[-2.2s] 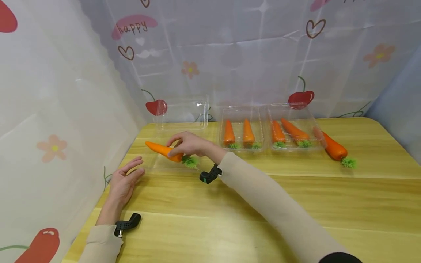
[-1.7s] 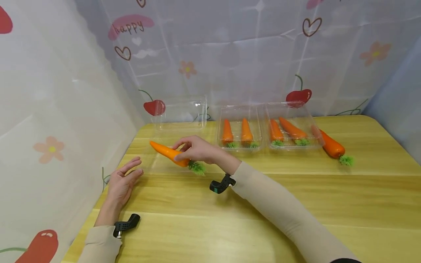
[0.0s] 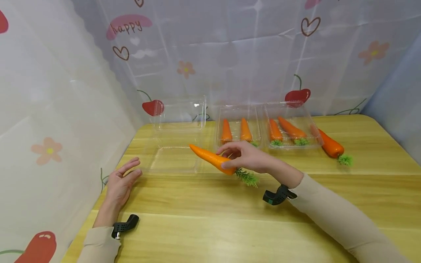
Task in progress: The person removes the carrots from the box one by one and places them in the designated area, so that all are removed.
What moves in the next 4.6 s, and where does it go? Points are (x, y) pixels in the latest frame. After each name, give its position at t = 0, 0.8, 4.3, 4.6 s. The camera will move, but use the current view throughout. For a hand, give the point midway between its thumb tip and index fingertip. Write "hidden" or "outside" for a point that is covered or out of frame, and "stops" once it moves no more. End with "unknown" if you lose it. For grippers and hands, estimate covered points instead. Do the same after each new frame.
orange toy carrot: (216, 160) (252, 160) hidden (338, 138)
right hand: (221, 161) (257, 161) unknown

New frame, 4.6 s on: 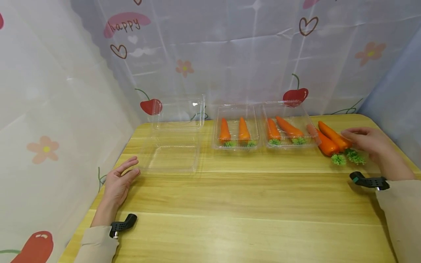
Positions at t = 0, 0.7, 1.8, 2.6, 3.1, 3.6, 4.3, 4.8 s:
clear plastic clamshell box: (175, 140) (175, 140) (175, 140) (171, 147) (160, 152) (156, 154) (146, 153) (142, 154)
left hand: (140, 165) (139, 164) (137, 166) (132, 169) (122, 174) (117, 174) (107, 173) (98, 173)
right hand: (343, 132) (326, 119) (225, 150) (193, 158) (185, 161) (178, 161) (168, 158) (162, 160)

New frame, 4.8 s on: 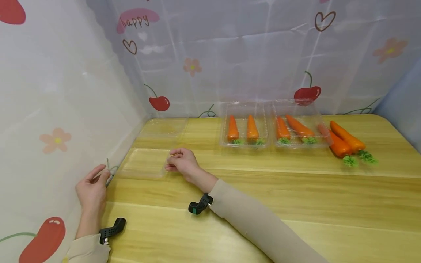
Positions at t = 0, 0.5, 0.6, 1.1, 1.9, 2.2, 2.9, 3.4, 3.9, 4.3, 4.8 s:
left hand: (109, 167) (103, 163) (106, 161) (142, 151) (198, 157) (212, 158) (220, 145) (222, 135) (224, 135) (224, 139) (226, 144)
right hand: (170, 157) (170, 158) (171, 158) (188, 164) (221, 171) (233, 168) (247, 156) (248, 150) (245, 147) (242, 149) (238, 153)

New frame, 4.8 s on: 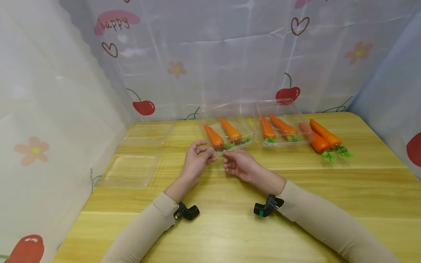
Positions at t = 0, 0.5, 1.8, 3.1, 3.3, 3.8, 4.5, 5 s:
clear plastic clamshell box: (226, 130) (223, 133) (221, 145) (219, 146) (218, 147) stops
orange toy carrot: (231, 131) (228, 134) (223, 142) (218, 143) (218, 144) stops
orange toy carrot: (214, 137) (212, 142) (214, 156) (215, 159) stops
left hand: (212, 145) (207, 144) (190, 147) (189, 158) (189, 158) (186, 161) stops
right hand: (224, 154) (226, 159) (245, 167) (253, 159) (254, 159) (251, 159) (249, 165) (248, 165)

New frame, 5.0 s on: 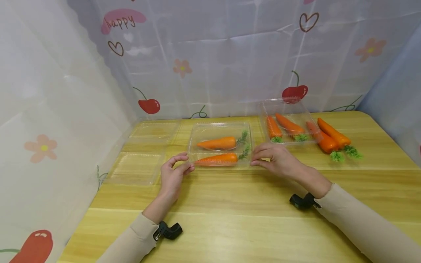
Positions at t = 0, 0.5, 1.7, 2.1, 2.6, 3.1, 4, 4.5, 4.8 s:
clear plastic clamshell box: (220, 146) (220, 146) (221, 146) (221, 145) (220, 143) (221, 139) (222, 130) stops
right hand: (253, 165) (254, 164) (257, 160) (257, 157) (257, 140) (257, 120) (256, 97) (253, 102) (251, 106)

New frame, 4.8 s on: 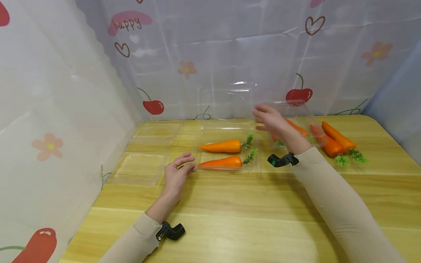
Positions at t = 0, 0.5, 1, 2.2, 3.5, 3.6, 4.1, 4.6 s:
orange toy carrot: (223, 147) (223, 147) (223, 147) (223, 147) (221, 150) (221, 150) (222, 144) (232, 137)
right hand: (255, 109) (253, 117) (250, 118) (223, 140) (222, 150) (222, 150) (223, 144) (232, 137)

